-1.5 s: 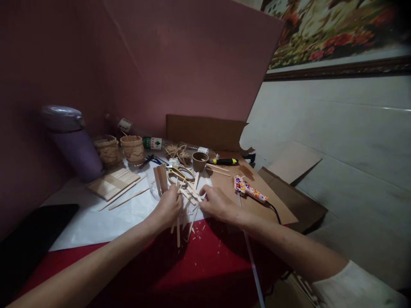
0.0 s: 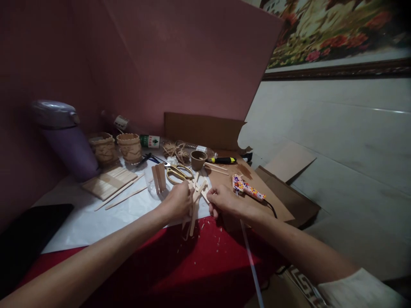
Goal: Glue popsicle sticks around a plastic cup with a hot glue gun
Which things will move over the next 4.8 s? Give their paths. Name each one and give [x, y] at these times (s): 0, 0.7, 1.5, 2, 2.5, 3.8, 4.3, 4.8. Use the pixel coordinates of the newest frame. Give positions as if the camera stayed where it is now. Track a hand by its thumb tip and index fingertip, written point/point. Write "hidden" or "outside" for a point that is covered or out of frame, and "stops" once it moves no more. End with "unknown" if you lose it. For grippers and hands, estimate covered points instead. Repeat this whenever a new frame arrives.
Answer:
clear plastic cup with popsicle sticks attached: [158, 181] [158, 181] [157, 177] [153, 173] [160, 176] [166, 181] [148, 165] [216, 192]
floral hot glue gun: [246, 187] [245, 187] [244, 187] [243, 185] [265, 169] [201, 181] [197, 180] hidden
bunch of loose popsicle sticks: [197, 198] [193, 206] stops
right hand: [208, 200]/[208, 205] [225, 180]/[223, 186] [246, 194]/[242, 183] [245, 189]/[240, 182] [266, 176]/[263, 176] [196, 188]/[201, 209] [190, 187]/[203, 200] [194, 204]/[188, 190]

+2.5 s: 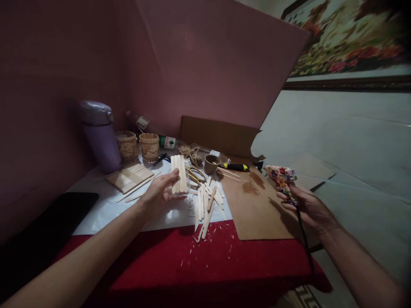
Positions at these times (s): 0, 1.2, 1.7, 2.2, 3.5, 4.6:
clear plastic cup with popsicle sticks attached: [178, 175] [185, 180] [175, 164] [239, 196] [187, 183] [185, 181]
floral hot glue gun: [282, 179] [219, 184] [214, 182] hidden [225, 181] [218, 191]
left hand: [180, 171]/[180, 174] [186, 172]/[194, 173] [174, 158]/[186, 161] [243, 196]/[244, 179] [188, 173]/[195, 175] [189, 177]/[196, 180]
right hand: [284, 185]/[280, 185] [215, 190]/[219, 211] [207, 189]/[219, 203] [209, 205]/[203, 191] [220, 187]/[228, 200] [211, 203]/[225, 213]

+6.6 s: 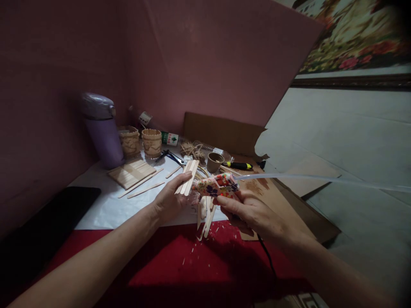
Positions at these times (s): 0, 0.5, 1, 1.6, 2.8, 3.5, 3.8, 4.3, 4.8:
floral hot glue gun: hidden hidden hidden [229, 179] [231, 176] [231, 176] [235, 175] [243, 173] [253, 188]
right hand: [215, 197]/[232, 214] [215, 195]/[234, 213] [216, 193]/[234, 211] [218, 190]/[236, 210] [221, 186]/[235, 205] [222, 185]/[237, 203] [225, 186]/[232, 203] [236, 176]/[241, 189] [258, 192]/[256, 191]

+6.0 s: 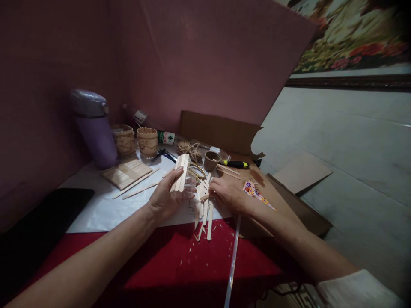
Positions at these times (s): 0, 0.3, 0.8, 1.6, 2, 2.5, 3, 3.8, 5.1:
clear plastic cup with popsicle sticks attached: [182, 175] [183, 175] [184, 176] [193, 185] [193, 185] [194, 186] [193, 187] [192, 186] [179, 176]
wooden popsicle stick: [207, 197] [209, 190] [213, 182] [203, 188] [201, 189] [199, 188] [198, 188] [197, 188] [181, 176]
left hand: [185, 170]/[191, 173] [186, 170]/[192, 172] [187, 172]/[195, 173] [199, 180]/[205, 178] [200, 181]/[204, 179] [202, 186]/[203, 182] [202, 187]/[202, 181] [203, 187]/[199, 180] [187, 173]/[189, 175]
right hand: [212, 193]/[212, 197] [215, 189]/[212, 192] [211, 182]/[210, 171] [207, 167]/[209, 164] [205, 166]/[206, 165] [202, 167]/[204, 166] [200, 166]/[202, 166] [199, 164]/[200, 173] [194, 195]/[182, 190]

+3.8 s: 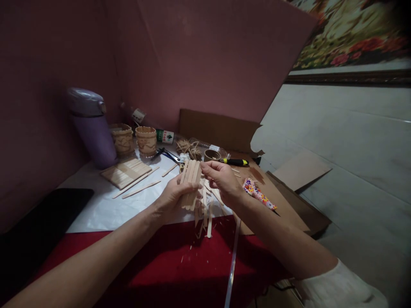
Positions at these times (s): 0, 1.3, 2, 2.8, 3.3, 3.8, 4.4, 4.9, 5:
clear plastic cup with popsicle sticks attached: [191, 185] [178, 174] [180, 174] [183, 176] [169, 163] [172, 168] [176, 173] stops
wooden popsicle stick: [196, 186] [183, 173] [185, 173] [189, 176] [177, 161] [180, 166] [183, 172] stops
left hand: [202, 185]/[199, 178] [187, 172]/[189, 173] [189, 173]/[191, 173] [192, 174]/[191, 169] [183, 164]/[171, 152] unknown
right hand: [198, 162]/[200, 171] [193, 193]/[181, 189] [199, 190]/[187, 180] [199, 186]/[187, 173] [213, 178]/[203, 174] [210, 181]/[202, 178] [197, 171]/[183, 163] [191, 173]/[179, 163] [191, 173]/[179, 163]

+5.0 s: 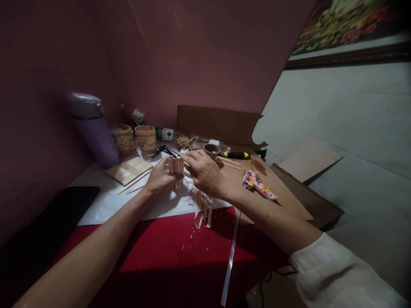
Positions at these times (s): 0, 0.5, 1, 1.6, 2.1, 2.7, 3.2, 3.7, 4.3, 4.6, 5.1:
clear plastic cup with popsicle sticks attached: [175, 169] [175, 168] [175, 169] [173, 163] [178, 165] [181, 166] [182, 167] stops
floral hot glue gun: [258, 185] [258, 185] [258, 185] [258, 185] [258, 185] [258, 185] [258, 185] [258, 185] [254, 182] [254, 181] [262, 171]
wooden popsicle stick: [182, 169] [181, 168] [182, 168] [178, 160] [182, 163] [185, 165] [188, 166] [187, 167] [192, 170] stops
left hand: [182, 177]/[177, 159] [183, 177]/[177, 159] [182, 176]/[177, 159] [182, 165]/[183, 161] [185, 165]/[190, 164] [188, 166]/[193, 165] [192, 168]/[196, 167] [190, 169]/[194, 167] [194, 172]/[186, 164] [194, 171]/[186, 164] [191, 167]/[188, 165]
right hand: [189, 167]/[176, 158] [192, 167]/[179, 152] [200, 175]/[194, 168] [198, 183]/[187, 173] [195, 185]/[184, 173] [197, 183]/[184, 169] [202, 181]/[186, 166] [218, 173]/[210, 166] [252, 188]/[251, 175] [255, 183]/[252, 174] [264, 176]/[260, 177]

